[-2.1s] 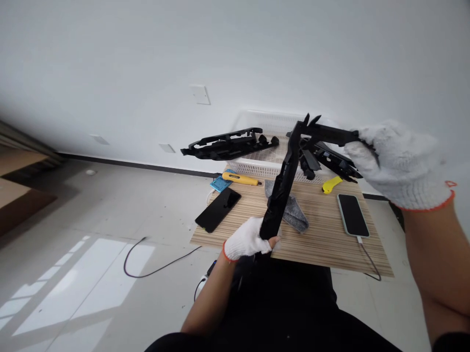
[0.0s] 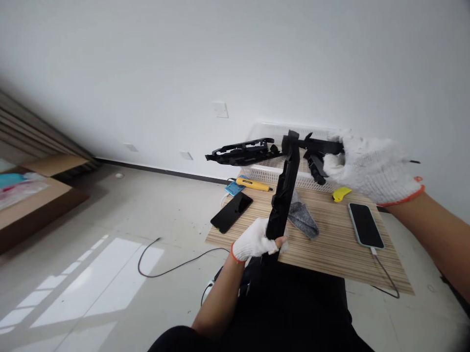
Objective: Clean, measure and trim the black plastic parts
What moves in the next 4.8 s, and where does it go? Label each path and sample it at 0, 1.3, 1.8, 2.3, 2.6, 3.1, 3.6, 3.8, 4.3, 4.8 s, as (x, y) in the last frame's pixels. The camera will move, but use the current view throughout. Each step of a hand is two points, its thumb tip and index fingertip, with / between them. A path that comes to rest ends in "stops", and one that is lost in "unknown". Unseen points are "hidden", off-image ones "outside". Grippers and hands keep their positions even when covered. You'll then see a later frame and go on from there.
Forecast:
long black plastic part: (283, 198) (288, 200) (286, 199) (286, 197) (288, 191) (279, 195) (284, 210) stops
black caliper: (327, 147) (333, 143) (327, 147) (317, 170) (324, 169) (342, 206) (358, 239) (334, 227) (320, 229) (322, 230)
left hand: (288, 242)/(281, 247) (292, 239)/(284, 242) (288, 238)/(282, 243) (291, 235)/(284, 240) (295, 230)/(287, 238) (292, 223)/(285, 230) (289, 234)/(280, 243) stops
right hand: (334, 153)/(335, 139) (346, 151)/(353, 155) (332, 152)/(347, 153) (328, 170)/(342, 178) (333, 169)/(342, 177) unknown

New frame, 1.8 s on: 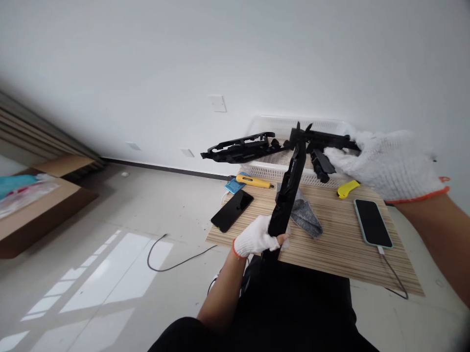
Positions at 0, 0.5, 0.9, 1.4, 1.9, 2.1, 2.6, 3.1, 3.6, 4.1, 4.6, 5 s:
long black plastic part: (286, 198) (286, 195) (288, 189) (279, 193) (285, 208) stops
black caliper: (330, 141) (319, 167) (327, 166) (346, 205) (363, 240) (338, 226) (323, 227) (325, 228) (343, 240) (315, 214) stops
left hand: (288, 239)/(283, 243) (291, 236)/(284, 241) (296, 231)/(287, 239) (293, 223)/(285, 230) (290, 233)/(281, 242) (290, 232)/(283, 238) stops
right hand: (335, 147)/(352, 147) (331, 167)/(346, 175) (337, 166)/(347, 174) unknown

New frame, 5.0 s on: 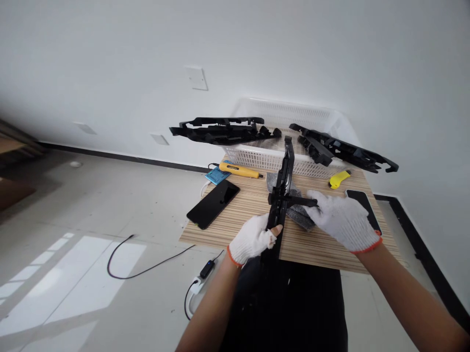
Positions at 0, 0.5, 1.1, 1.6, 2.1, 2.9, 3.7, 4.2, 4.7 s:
long black plastic part: (279, 201) (280, 202) (275, 201) (273, 197) stops
black caliper: (307, 202) (328, 198) (282, 176) (308, 187) (303, 188) (301, 191) hidden hidden hidden
left hand: (281, 225)/(271, 233) (281, 226)/(271, 233) (274, 254)/(270, 234) (270, 230)/(267, 229) stops
right hand: (311, 204)/(312, 194) (311, 202)/(315, 213) (274, 186)/(280, 200) (304, 192)/(312, 182) (300, 191)/(308, 171) (307, 193)/(308, 185) unknown

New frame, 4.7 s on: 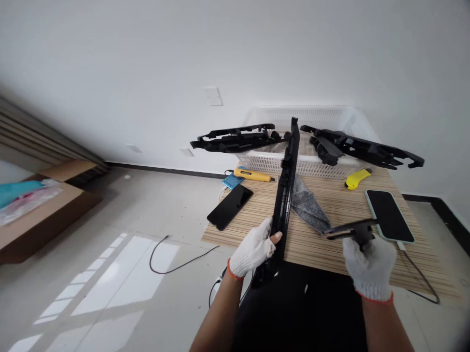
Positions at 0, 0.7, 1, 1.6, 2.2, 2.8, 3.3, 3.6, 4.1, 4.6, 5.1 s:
long black plastic part: (284, 197) (283, 196) (282, 197) (283, 195) (289, 174) (292, 169) (292, 168) stops
black caliper: hidden (314, 203) (309, 205) (348, 195) (306, 196) (313, 198) (314, 201) (313, 209) stops
left hand: (282, 232)/(279, 232) (282, 232)/(280, 232) (282, 232)/(280, 232) (284, 230)/(284, 231) (286, 244)/(276, 210) (276, 224)/(270, 224) (284, 235)/(274, 223) stops

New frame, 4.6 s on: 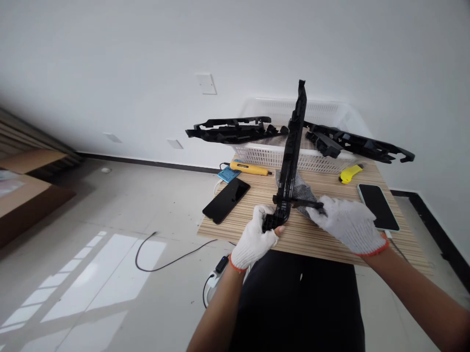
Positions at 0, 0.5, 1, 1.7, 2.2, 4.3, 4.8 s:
black caliper: (309, 206) (309, 205) (310, 204) (310, 204) (324, 199) stops
bright yellow utility knife: (351, 173) (351, 173) (351, 173) (351, 173) (351, 173) (351, 173) (366, 166)

